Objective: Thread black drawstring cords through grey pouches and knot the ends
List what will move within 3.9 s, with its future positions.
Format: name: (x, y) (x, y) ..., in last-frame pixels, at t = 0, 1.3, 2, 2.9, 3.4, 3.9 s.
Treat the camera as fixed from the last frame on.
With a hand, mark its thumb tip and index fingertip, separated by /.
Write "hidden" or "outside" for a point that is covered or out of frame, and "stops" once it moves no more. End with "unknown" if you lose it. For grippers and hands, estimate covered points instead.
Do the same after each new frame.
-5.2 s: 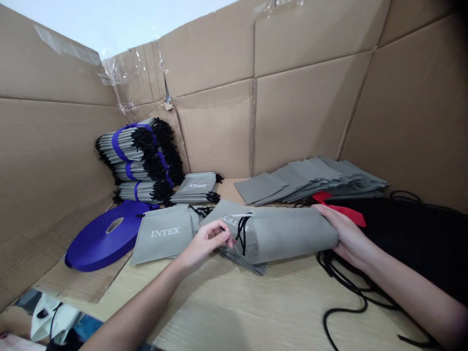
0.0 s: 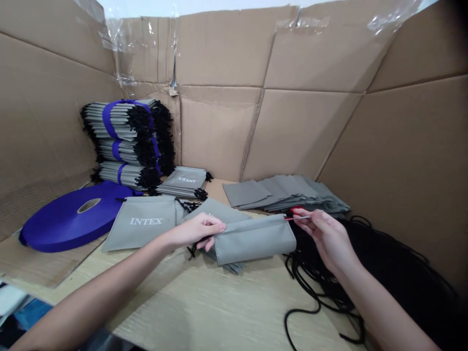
grey fabric pouch: (254, 239) (253, 236) (256, 242) (264, 253) (267, 257) (269, 264)
black drawstring cord: (199, 244) (207, 233) hidden (216, 264) (213, 257) (216, 269)
thin metal threading needle: (294, 218) (299, 219) (301, 221) (310, 227) (308, 228) (305, 230)
left hand: (228, 227)/(216, 240) (229, 227)/(222, 236) (233, 232)/(221, 245) (240, 247)/(229, 265) (232, 243)/(224, 252) (236, 256)/(227, 262)
right hand: (308, 210)/(304, 217) (323, 212)/(317, 215) (325, 213)/(335, 214) (335, 224)/(348, 218) unknown

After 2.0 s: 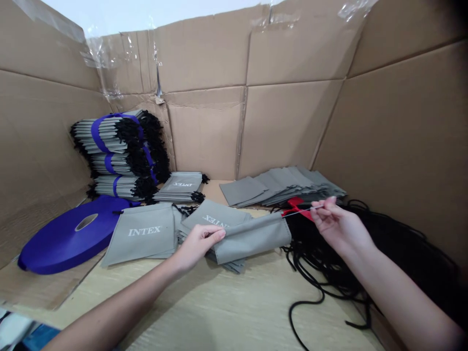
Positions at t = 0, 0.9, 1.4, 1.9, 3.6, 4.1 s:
grey fabric pouch: (252, 239) (261, 249) (264, 253) (266, 259) (225, 256) (220, 252)
black drawstring cord: hidden (214, 266) (211, 259) (214, 271) (261, 229) (256, 231)
thin metal threading needle: (296, 213) (307, 218) (305, 219) (303, 221) (325, 218) (276, 202)
left hand: (228, 232)/(218, 246) (236, 246)/(229, 266) (228, 243)/(221, 253) (232, 255)/(224, 262) (195, 245)/(180, 248) (188, 241)/(177, 246)
right hand: (318, 201)/(328, 202) (330, 212)/(342, 204) unknown

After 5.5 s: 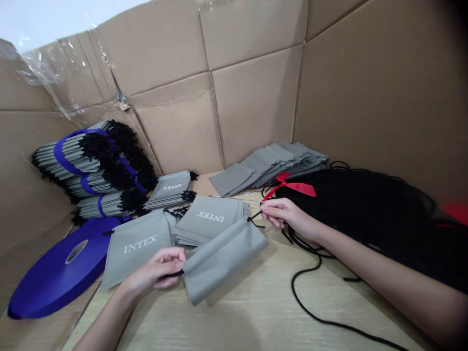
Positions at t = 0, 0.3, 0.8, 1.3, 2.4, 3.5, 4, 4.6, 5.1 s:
grey fabric pouch: (223, 260) (218, 257) (218, 257) (218, 262) (223, 259) (227, 267) (244, 279) (254, 274) (233, 282)
black drawstring cord: (254, 216) (252, 218) (250, 225) (252, 225) (258, 213) (265, 206) (265, 204) (255, 203) (264, 213)
left hand: (183, 261)/(179, 268) (180, 253)/(173, 263) (179, 251)/(172, 262) (177, 252)/(171, 263) (180, 251)/(173, 258) (261, 210)/(256, 227) (256, 211)/(258, 217) (255, 205)/(259, 212) (265, 223)/(258, 222)
right hand: (260, 209)/(265, 222) (264, 208)/(269, 219) (263, 217)/(263, 224) (257, 227)/(255, 231) (269, 203)/(259, 200) (271, 198)/(273, 198) (280, 192)/(280, 192) (262, 215)/(269, 220) (264, 204)/(271, 214)

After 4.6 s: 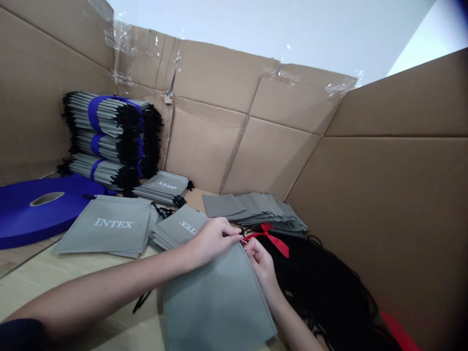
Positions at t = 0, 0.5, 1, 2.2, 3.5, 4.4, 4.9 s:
grey fabric pouch: (216, 300) (193, 299) (206, 295) (234, 319) (236, 304) (225, 306) (218, 307)
black drawstring cord: (243, 236) (247, 248) (228, 236) (243, 250) (238, 243) (242, 251) (243, 248)
left hand: (243, 237)/(243, 245) (245, 257)/(237, 254) (241, 236)/(239, 247) (248, 259)/(241, 249) (241, 246)/(234, 242) (243, 255)/(242, 249) (243, 248)/(237, 249)
right hand: (245, 249)/(247, 256) (251, 241)/(252, 252) (240, 245)/(236, 240) (246, 259)/(240, 257) unknown

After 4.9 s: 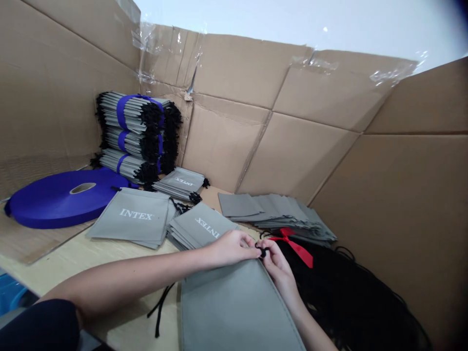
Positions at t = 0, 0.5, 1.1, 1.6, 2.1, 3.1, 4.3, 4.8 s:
grey fabric pouch: (234, 310) (212, 306) (219, 307) (216, 308) (210, 308) (207, 309) (219, 313) (196, 311)
left hand: (263, 253)/(255, 252) (261, 255)/(254, 255) (260, 251)/(255, 250) (261, 252)/(261, 253) (266, 254)/(261, 254) (259, 253)/(262, 256) (261, 250)/(253, 257) (263, 257)/(260, 266)
right hand: (265, 250)/(260, 248) (263, 251)/(258, 255) (267, 248)/(264, 264) (268, 250)/(262, 258) (269, 245)/(267, 265) (263, 246)/(268, 261) (261, 253)/(259, 253) (266, 246)/(259, 232)

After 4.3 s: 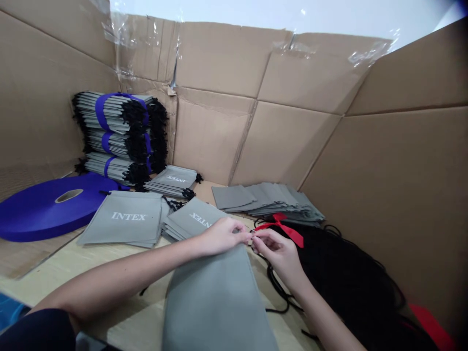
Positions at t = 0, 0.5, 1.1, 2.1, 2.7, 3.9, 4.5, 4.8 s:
grey fabric pouch: (216, 300) (195, 301) (206, 301) (195, 300) (177, 304) (183, 300) (193, 302) (192, 303)
black drawstring cord: (252, 240) (253, 236) (251, 239) (254, 237) (251, 254) (262, 244) (261, 243) (255, 235)
left hand: (253, 237)/(246, 245) (255, 243)/(253, 252) (251, 238)/(248, 252) (255, 239)/(249, 250) (258, 256)/(249, 259) (263, 240)/(258, 250) (261, 247)/(255, 249) (259, 250)/(249, 255)
right hand: (253, 239)/(252, 240) (258, 232)/(251, 221) (252, 234)/(255, 248) (263, 230)/(252, 244) (249, 250)/(253, 268) (269, 248)/(255, 246) (261, 238)/(262, 261) (253, 235)/(254, 254)

